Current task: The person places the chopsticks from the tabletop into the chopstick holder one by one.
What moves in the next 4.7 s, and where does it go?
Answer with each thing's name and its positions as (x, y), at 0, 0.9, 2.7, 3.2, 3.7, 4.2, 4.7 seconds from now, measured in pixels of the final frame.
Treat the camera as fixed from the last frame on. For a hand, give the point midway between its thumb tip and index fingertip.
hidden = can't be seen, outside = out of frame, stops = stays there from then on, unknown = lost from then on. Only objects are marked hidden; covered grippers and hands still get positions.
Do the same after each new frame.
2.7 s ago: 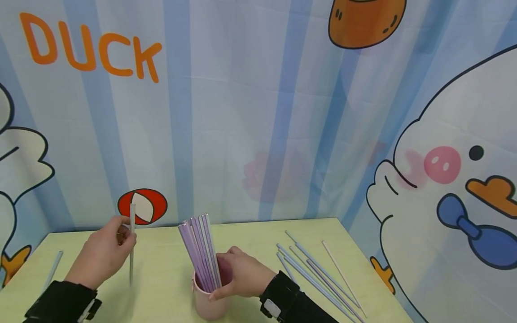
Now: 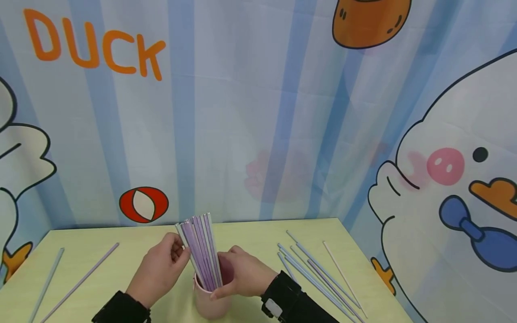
purple chopstick: (80, 283) (80, 283) hidden (90, 285) (110, 293) (122, 280) (127, 265)

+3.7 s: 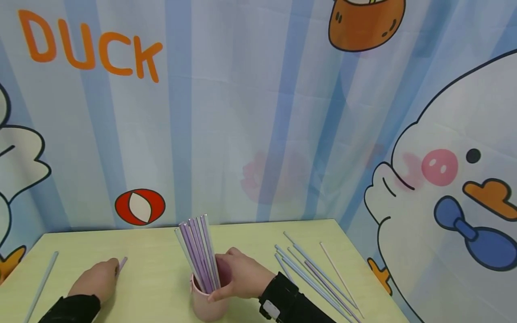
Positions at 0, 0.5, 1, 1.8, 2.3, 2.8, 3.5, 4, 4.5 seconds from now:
purple chopstick: (106, 297) (118, 283) (123, 268) (150, 229) (169, 234) (179, 246) (188, 261) (189, 265) (190, 266)
left hand: (126, 266) (137, 251) (136, 233) (147, 202) (166, 207) (176, 218) (186, 237) (189, 243) (190, 246)

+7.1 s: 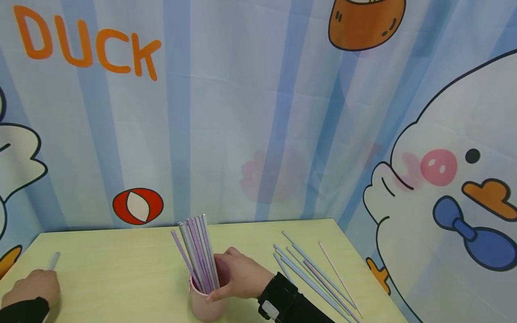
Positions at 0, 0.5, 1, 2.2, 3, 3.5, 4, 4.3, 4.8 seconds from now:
light blue chopstick: hidden hidden (81, 294) (128, 249) (160, 234) (175, 243) (185, 254) (188, 261) (190, 265)

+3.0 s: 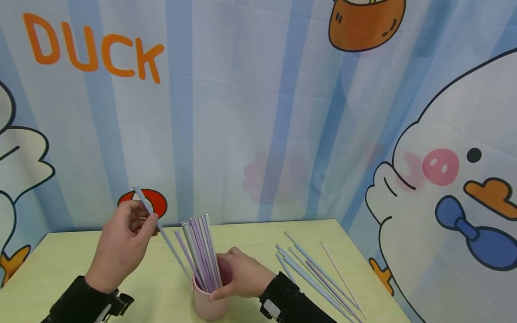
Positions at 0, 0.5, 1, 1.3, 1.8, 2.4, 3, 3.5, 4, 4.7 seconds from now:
light blue chopstick: (163, 233) (178, 242) (187, 253) (190, 260) (192, 264) hidden hidden hidden hidden hidden
left hand: (161, 208) (176, 216) (186, 231) (190, 239) (195, 249) (209, 264) (222, 264) stops
right hand: (212, 270) (212, 270) (212, 270) (212, 270) (211, 268) (215, 263) (224, 261) (245, 256) (284, 259) (283, 263)

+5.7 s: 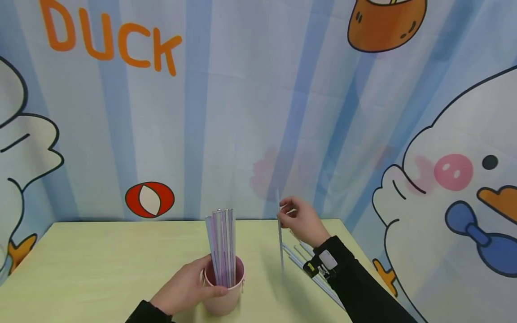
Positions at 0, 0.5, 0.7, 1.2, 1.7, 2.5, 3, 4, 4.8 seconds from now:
light blue chopstick: (280, 233) (256, 215) (251, 220) (244, 235) (239, 247) stops
right hand: (277, 206) (261, 194) (255, 199) (247, 211) (240, 226) (242, 235) (282, 238) (299, 265) (291, 263)

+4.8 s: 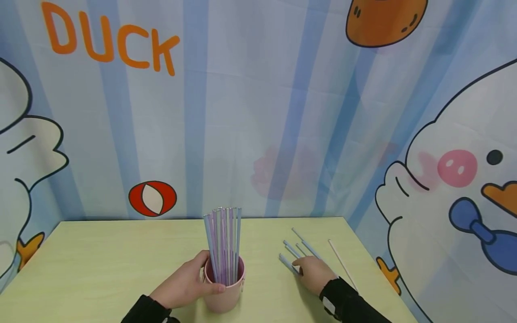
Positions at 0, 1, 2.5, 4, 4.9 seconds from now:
light blue chopstick: (313, 286) (269, 215) (240, 242) (240, 248) (240, 248)
right hand: (292, 261) (269, 194) (242, 226) (292, 245) unknown

